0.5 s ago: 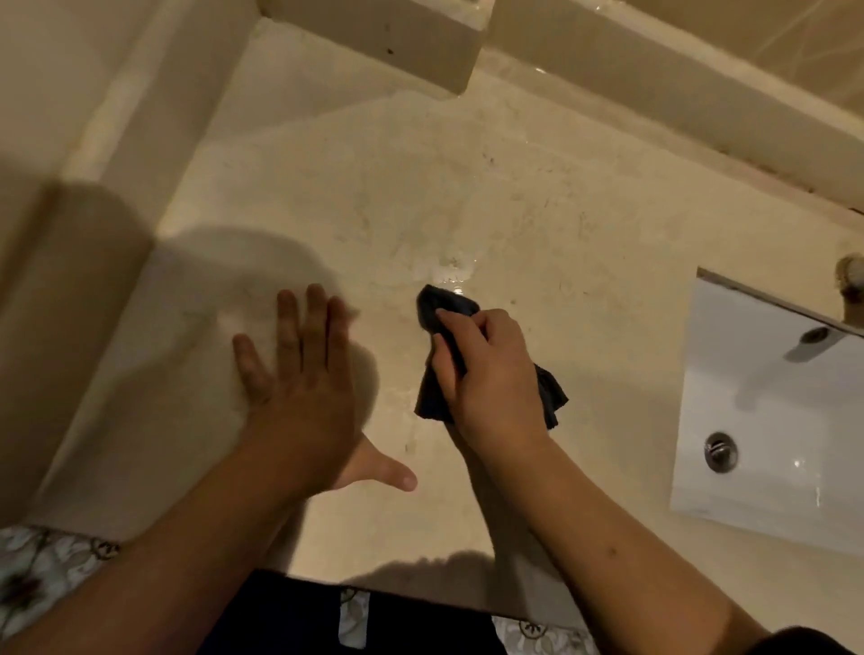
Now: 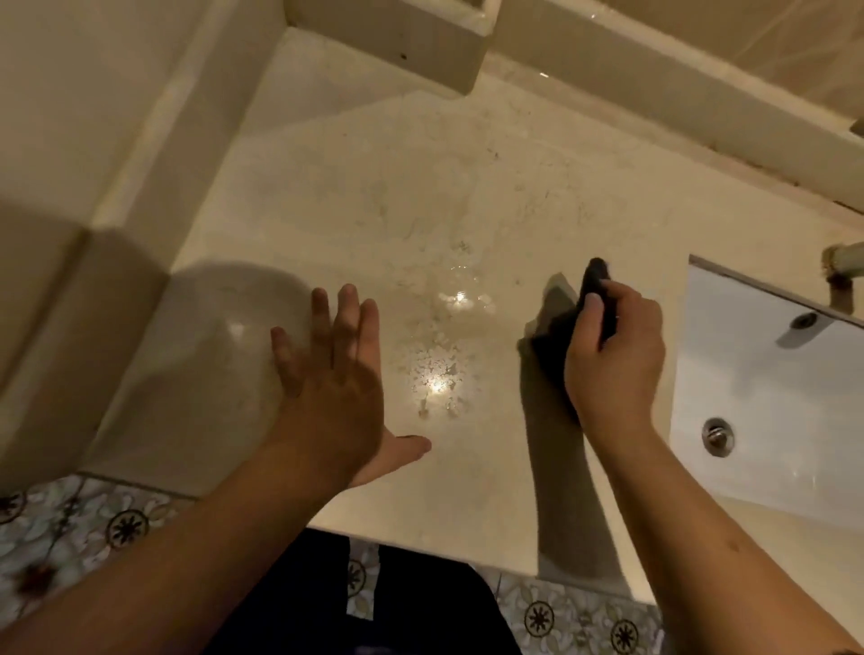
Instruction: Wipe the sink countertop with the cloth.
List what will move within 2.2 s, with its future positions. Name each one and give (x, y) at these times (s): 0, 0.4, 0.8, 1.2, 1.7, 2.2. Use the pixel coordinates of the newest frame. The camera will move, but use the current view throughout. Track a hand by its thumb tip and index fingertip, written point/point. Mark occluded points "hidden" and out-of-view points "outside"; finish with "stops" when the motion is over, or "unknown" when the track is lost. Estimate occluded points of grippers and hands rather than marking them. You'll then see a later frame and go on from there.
dark cleaning cloth: (578, 331) (447, 410) (658, 378) (497, 441) (627, 467) (570, 467)
left hand: (444, 450)/(363, 300) (452, 484)/(372, 323) (453, 489)/(376, 315) (517, 533)/(432, 375) (523, 556)/(431, 373) (523, 573)/(434, 382)
right hand: (597, 300)/(596, 288) (423, 405)/(422, 375) (677, 356)/(675, 344) (484, 425)/(478, 408) (614, 453)/(609, 427) (582, 455)/(582, 426)

